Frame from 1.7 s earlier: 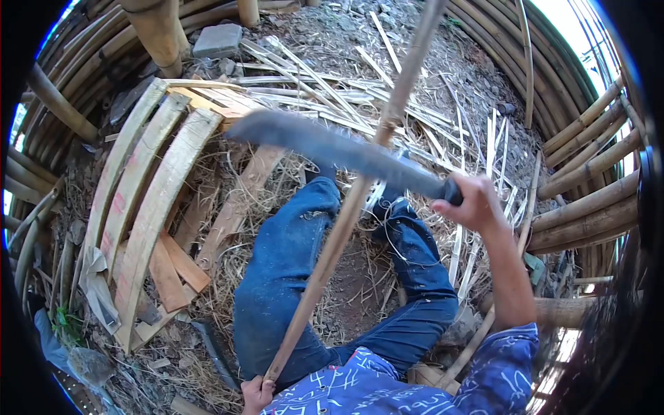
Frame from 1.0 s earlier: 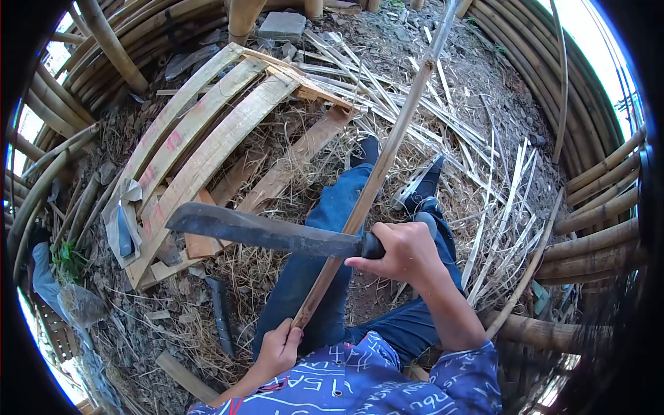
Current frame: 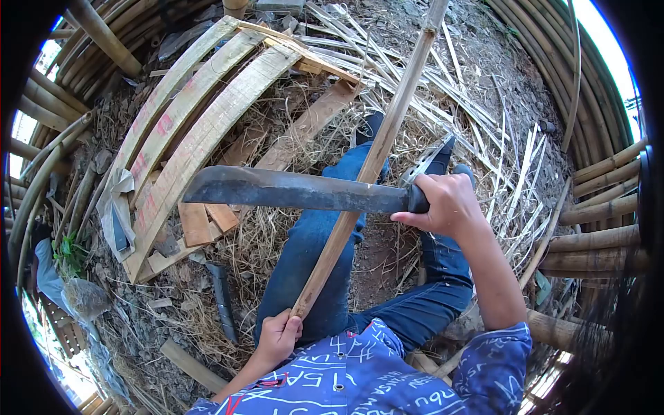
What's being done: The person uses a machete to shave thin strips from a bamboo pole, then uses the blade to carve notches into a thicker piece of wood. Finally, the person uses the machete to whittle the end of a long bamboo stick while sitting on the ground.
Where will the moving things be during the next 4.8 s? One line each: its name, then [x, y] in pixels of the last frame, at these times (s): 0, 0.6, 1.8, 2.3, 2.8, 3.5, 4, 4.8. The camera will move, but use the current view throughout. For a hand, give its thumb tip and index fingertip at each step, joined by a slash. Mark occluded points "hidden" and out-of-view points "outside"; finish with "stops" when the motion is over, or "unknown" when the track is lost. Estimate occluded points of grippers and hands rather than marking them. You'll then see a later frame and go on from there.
machete with black handle: [324, 193] [350, 169] [350, 148] [350, 128] [344, 153] [410, 99] [386, 118] [455, 87]
long split bamboo stick: [376, 158] [381, 162] [369, 172] [366, 165] [383, 140] [384, 150] [369, 145] [396, 144]
left hand: [298, 313]/[299, 325] [296, 314]/[297, 327] [290, 311]/[290, 326] [290, 310]/[292, 326] [284, 311]/[283, 325] [278, 311]/[279, 326] stops
right hand: [392, 215]/[430, 196] [418, 201]/[448, 182] [422, 177]/[453, 161] [422, 177]/[453, 167] [403, 169]/[441, 146] [472, 140]/[497, 138] [439, 145]/[468, 135] [501, 133]/[521, 132]

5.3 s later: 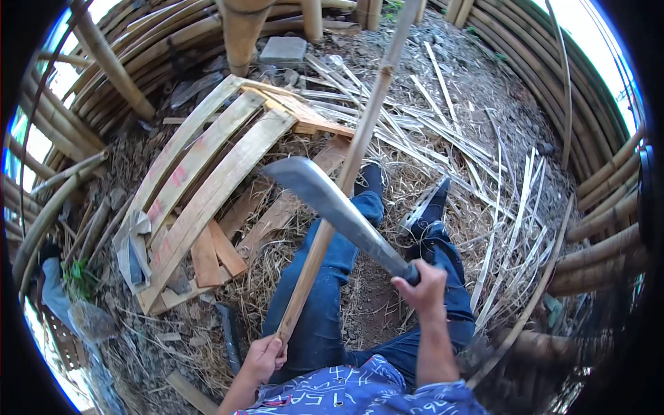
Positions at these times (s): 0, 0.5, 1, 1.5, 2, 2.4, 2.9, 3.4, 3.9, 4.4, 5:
machete with black handle: [348, 220] [437, 223] [271, 269] [294, 238] [323, 219] [402, 173] [267, 286] [313, 207] [367, 162] [402, 134] [435, 118]
long split bamboo stick: [351, 171] [356, 189] [392, 213] [378, 211] [378, 207] [380, 200] [379, 209] [374, 211] [369, 210] [368, 200] [377, 193]
left hand: [277, 335]/[282, 352] [304, 342]/[285, 347] [316, 334]/[288, 326] [314, 331]/[287, 326] [312, 330]/[284, 326] [312, 329]/[282, 321] [313, 329]/[286, 320] [310, 330]/[282, 322] [308, 331]/[278, 321] [298, 333]/[275, 320] [298, 333]/[273, 324]
right hand: [388, 277]/[409, 268] [403, 321]/[405, 306] [330, 331]/[356, 321] [348, 295]/[383, 287] [383, 263]/[415, 256] [413, 247]/[430, 253] [316, 314]/[355, 299] [373, 255]/[404, 249] [414, 214]/[437, 218] [440, 188]/[459, 197] [465, 171]/[481, 185]

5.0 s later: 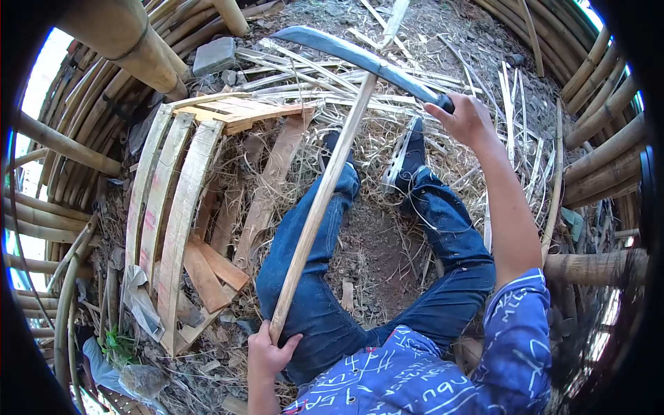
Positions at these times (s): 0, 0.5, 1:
machete with black handle: [368, 61] [373, 43] [349, 84]
long split bamboo stick: [336, 163] [338, 157] [322, 150]
right hand: [422, 106]/[450, 116] [427, 93]/[456, 99] [420, 146]/[446, 142]

